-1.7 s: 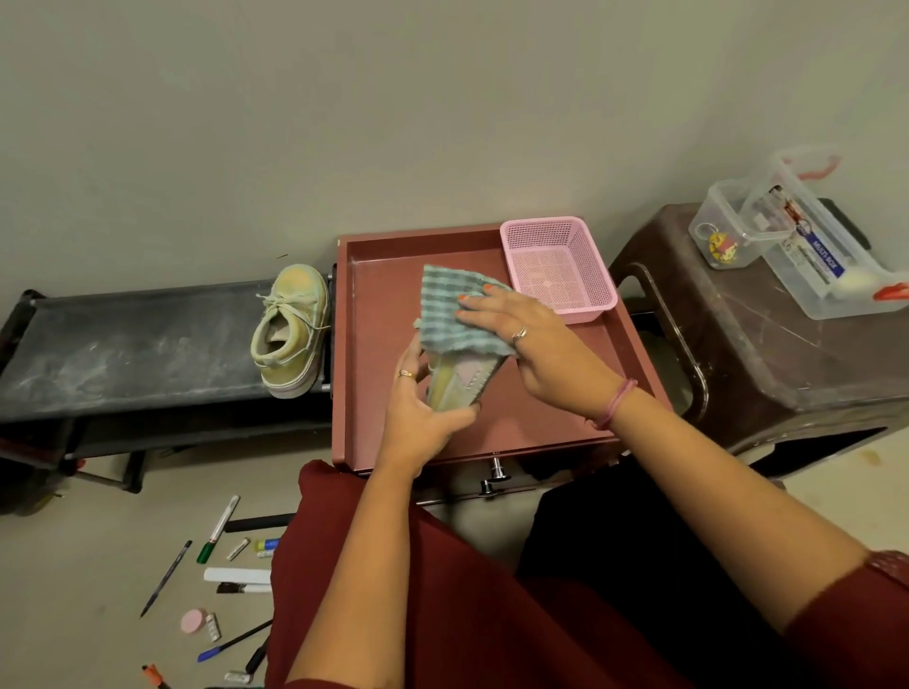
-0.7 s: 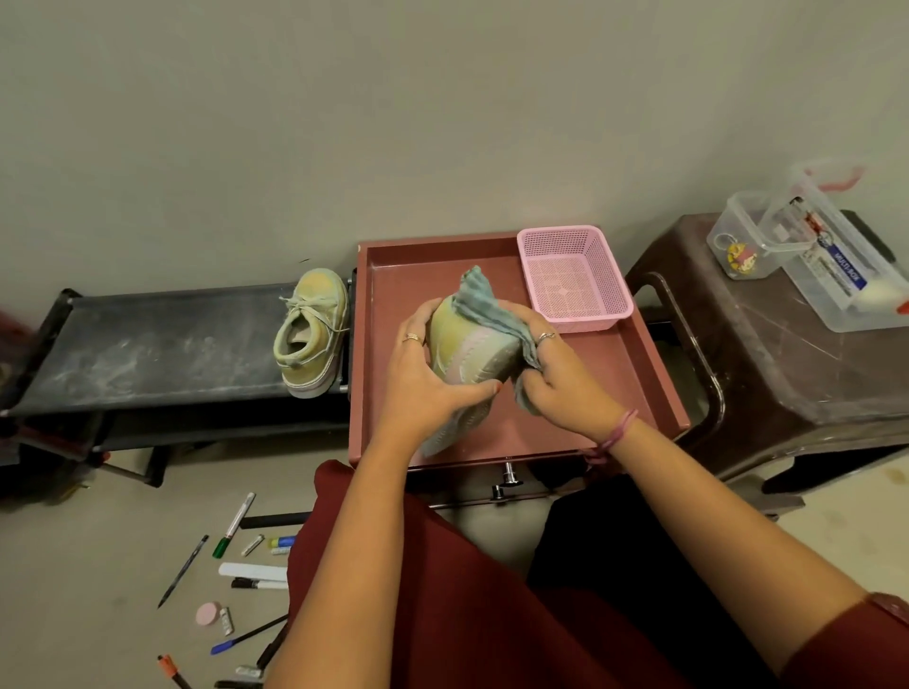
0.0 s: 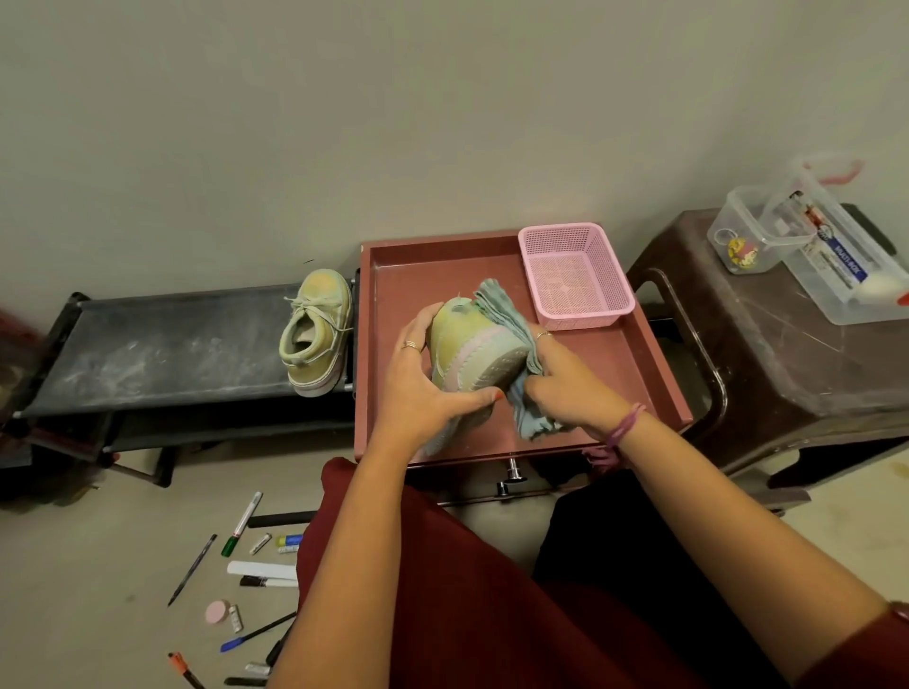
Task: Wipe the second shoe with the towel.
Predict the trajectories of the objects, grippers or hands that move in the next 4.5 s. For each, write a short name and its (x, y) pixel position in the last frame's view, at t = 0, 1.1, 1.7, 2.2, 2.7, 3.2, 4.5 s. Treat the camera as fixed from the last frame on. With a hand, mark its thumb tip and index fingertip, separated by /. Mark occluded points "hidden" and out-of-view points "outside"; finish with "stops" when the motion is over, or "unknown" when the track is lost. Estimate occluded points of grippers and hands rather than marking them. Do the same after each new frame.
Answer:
pale yellow-green sneaker: (473, 358) (476, 358) (471, 359) (480, 378) (458, 365) (451, 369) (420, 383)
blue-green checked towel: (517, 352) (483, 311) (501, 319) (483, 321) (472, 325) (497, 367) (437, 346)
left hand: (498, 395)/(454, 310) (503, 394)/(458, 311) (493, 399)/(453, 312) (508, 402)/(471, 337) (460, 407)/(441, 321) (459, 420)/(429, 323) (451, 415)/(400, 351)
right hand: (523, 381)/(493, 323) (535, 376)/(488, 309) (526, 378)/(496, 311) (530, 377)/(473, 328) (516, 388)/(463, 318) (508, 407)/(472, 352) (473, 395)/(437, 341)

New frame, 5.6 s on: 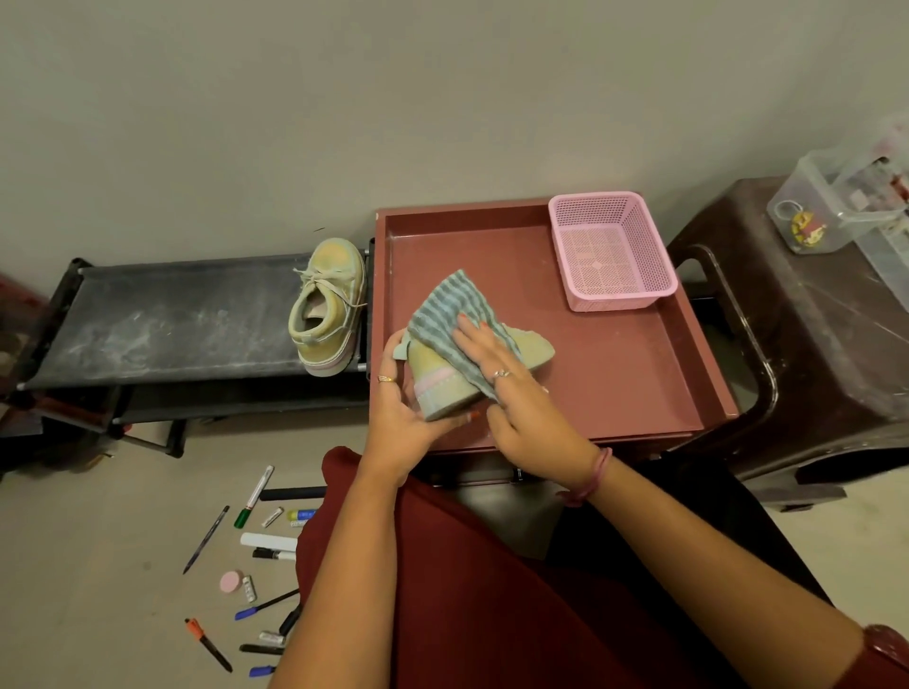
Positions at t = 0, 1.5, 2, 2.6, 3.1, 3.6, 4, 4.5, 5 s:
pale yellow-green sneaker: (462, 369) (453, 370) (494, 375) (497, 383) (503, 383) (517, 378) (509, 380) stops
blue-green checked towel: (460, 327) (493, 345) (525, 322) (531, 320) (532, 325) (481, 370) (502, 329) (513, 317) (516, 312)
left hand: (475, 424)/(424, 338) (471, 394)/(416, 362) (505, 442)/(460, 386) (499, 447)/(462, 389) (493, 448)/(464, 398) (500, 434)/(468, 403) (493, 452)/(467, 400) (498, 452)/(465, 400) (501, 450)/(467, 402)
right hand: (503, 402)/(460, 331) (527, 385)/(483, 332) (542, 357)/(519, 320) (562, 344)/(526, 302) (562, 335)/(532, 321) (510, 385)/(466, 375) (539, 351)/(496, 331) (539, 351)/(498, 326) (540, 348)/(505, 312)

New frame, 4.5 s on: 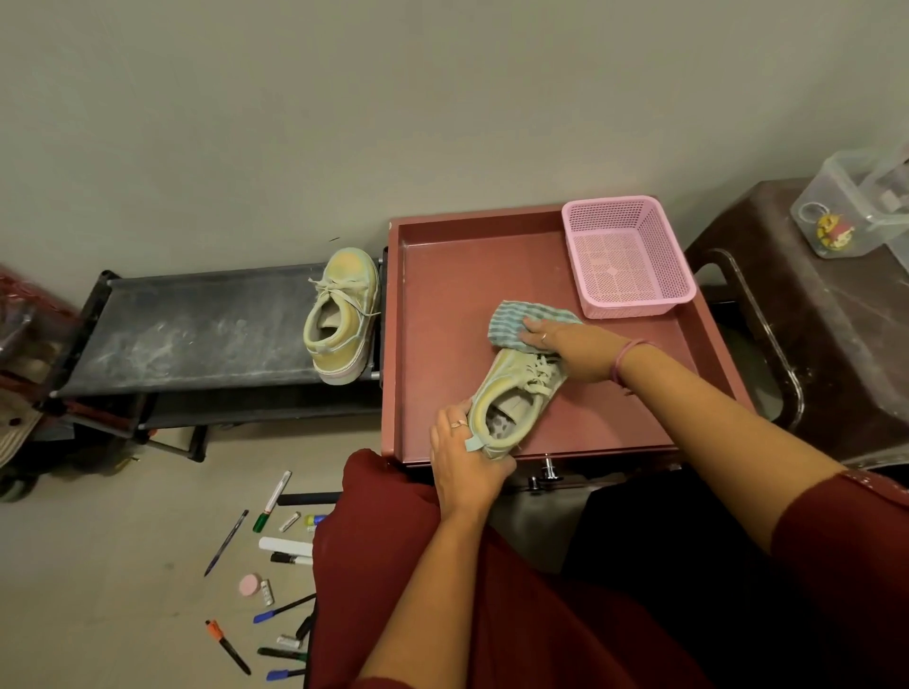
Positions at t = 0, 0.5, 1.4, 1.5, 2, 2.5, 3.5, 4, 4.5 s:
pale yellow-green sneaker: (517, 389) (517, 389) (515, 389) (515, 389) (512, 379) (509, 375) (511, 374) (511, 369) (521, 376)
blue-green checked towel: (525, 325) (529, 320) (538, 318) (537, 328) (566, 363) (565, 317) (551, 320) (546, 413) (564, 462)
left hand: (510, 462)/(477, 409) (513, 461)/(479, 412) (518, 460)/(474, 426) (520, 460)/(476, 426) (523, 450)/(476, 419) (523, 450)/(478, 417) (528, 449)/(479, 419) (534, 447)/(483, 417) (514, 463)/(497, 390)
right hand: (552, 360)/(510, 334) (553, 356)/(517, 320) (567, 360)/(535, 330) (572, 370)/(535, 342) (542, 422)/(551, 359) (546, 360)/(565, 311) (558, 355)/(551, 294) (540, 445)/(535, 378) (584, 488)/(539, 430)

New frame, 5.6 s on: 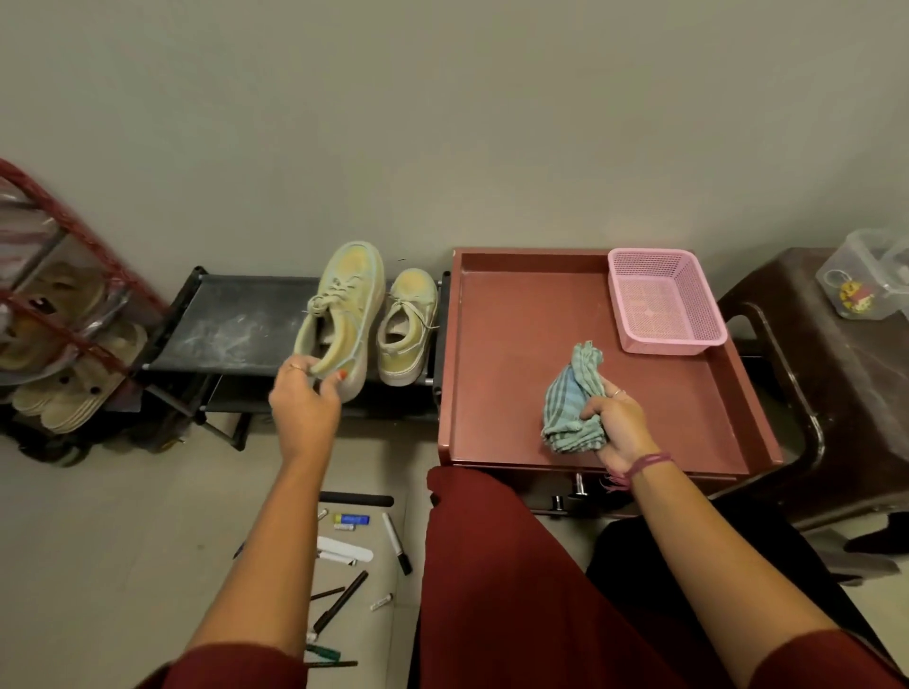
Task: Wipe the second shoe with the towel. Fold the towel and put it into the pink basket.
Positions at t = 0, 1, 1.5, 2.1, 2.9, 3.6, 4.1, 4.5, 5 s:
blue-green checked towel: (575, 401) (584, 409) (596, 409) (632, 417) (663, 472) (677, 440) (691, 417) (684, 409) (698, 339)
left hand: (335, 369)/(322, 367) (359, 353)/(350, 345) (351, 362)/(336, 342) (589, 401)/(596, 402) (669, 445)/(659, 431) (653, 374)/(678, 383) (667, 369)/(686, 370) (664, 348)/(686, 352) (718, 361)/(701, 348)
right hand: (580, 421)/(571, 372) (588, 427)/(585, 385) (601, 422)/(603, 386) (647, 419)/(637, 387) (704, 425)/(681, 431) (715, 377)/(680, 369) (727, 397)/(717, 378) (722, 360)/(722, 348) (713, 289)/(704, 283)

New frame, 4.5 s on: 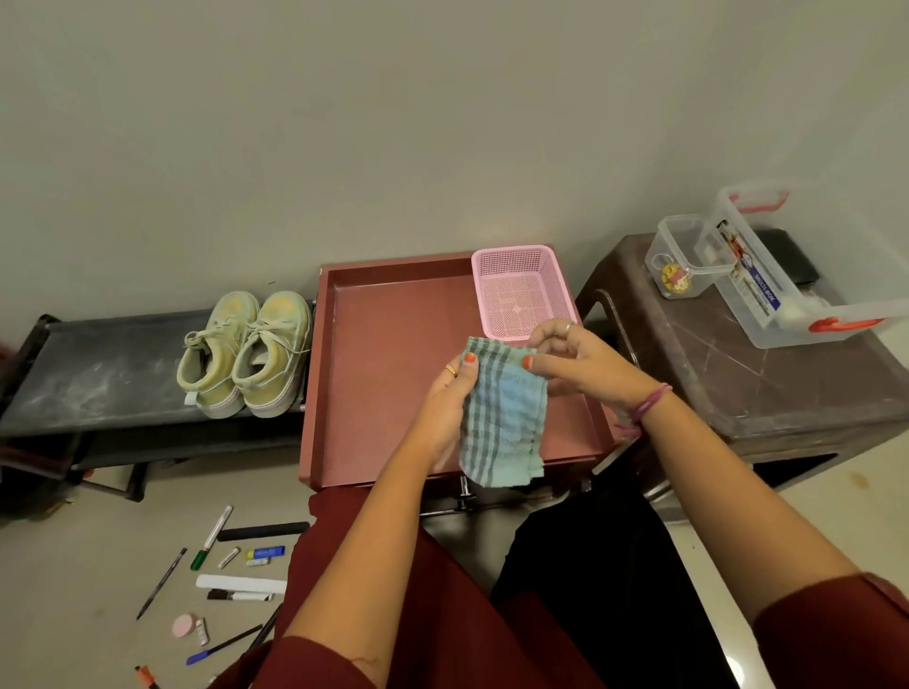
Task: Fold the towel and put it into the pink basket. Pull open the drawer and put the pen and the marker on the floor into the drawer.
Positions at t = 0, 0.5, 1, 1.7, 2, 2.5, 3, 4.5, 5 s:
blue-green checked towel: (503, 412) (533, 338) (518, 290) (519, 292) (522, 296) stops
reddish-brown drawer: (462, 484) (462, 484) (462, 484) (462, 484) (462, 484) (462, 484) (462, 484) (469, 505) (473, 525)
left hand: (477, 357)/(499, 358) (543, 359)/(532, 346) (517, 300)/(518, 309) (537, 315)/(531, 323) (552, 322)/(539, 327) (476, 351)/(478, 346) (395, 442)/(398, 423) (445, 528)/(444, 531) (442, 589)/(447, 579)
right hand: (525, 363)/(528, 351) (541, 288)/(535, 282) (524, 279)/(516, 254) (534, 275)/(533, 273) (534, 284)/(534, 292) (518, 320)/(513, 319) (503, 462)/(489, 451) (477, 586)/(468, 563) (505, 593)/(495, 576)

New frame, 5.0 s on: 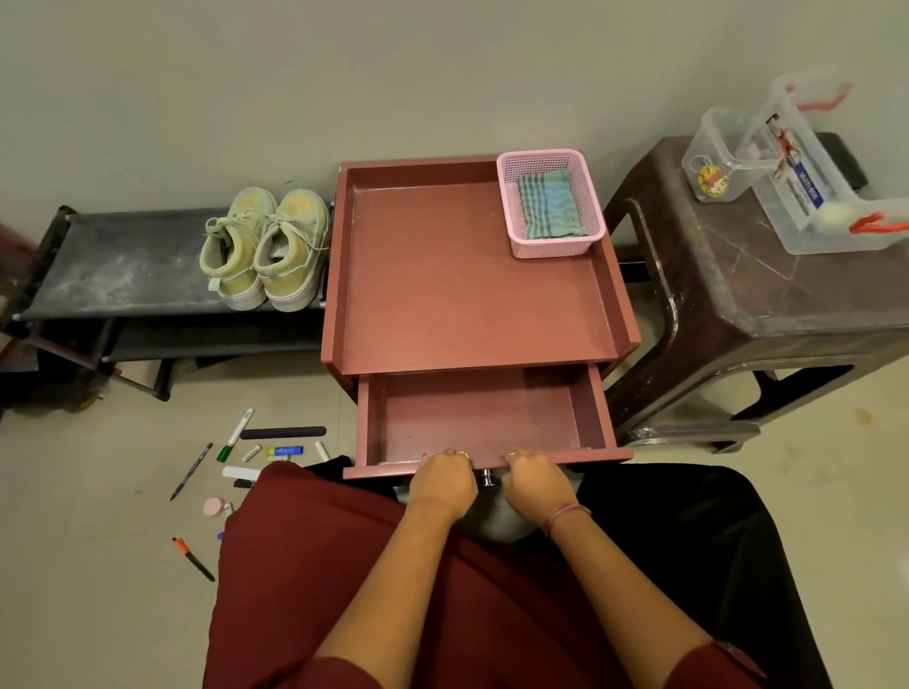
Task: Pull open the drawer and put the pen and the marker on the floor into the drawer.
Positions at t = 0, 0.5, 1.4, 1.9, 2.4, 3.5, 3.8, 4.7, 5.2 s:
reddish-brown drawer: (486, 419) (489, 424) (491, 437) (387, 374) stops
white marker with black cap: (322, 452) (322, 452) (322, 452) (322, 452) (322, 452) (318, 459) (327, 455) (308, 428) (290, 426)
white marker with black cap: (244, 484) (244, 484) (244, 484) (244, 484) (244, 484) (244, 484) (244, 484) (262, 487) (288, 418)
left hand: (456, 467)/(460, 462) (456, 480)/(459, 475) (459, 502)/(457, 497) (335, 390)/(344, 384) (162, 414)/(169, 408) (258, 525)/(261, 519) (257, 535)/(261, 524) (277, 484)/(283, 493) (247, 435)/(256, 439)
right hand: (515, 474)/(505, 462) (535, 485)/(510, 469) (538, 509)/(513, 502) (514, 484)/(490, 482) (322, 401)/(303, 407) (320, 458)/(316, 456) (321, 469)/(334, 455) (303, 430)/(306, 422) (272, 424)/(275, 427)

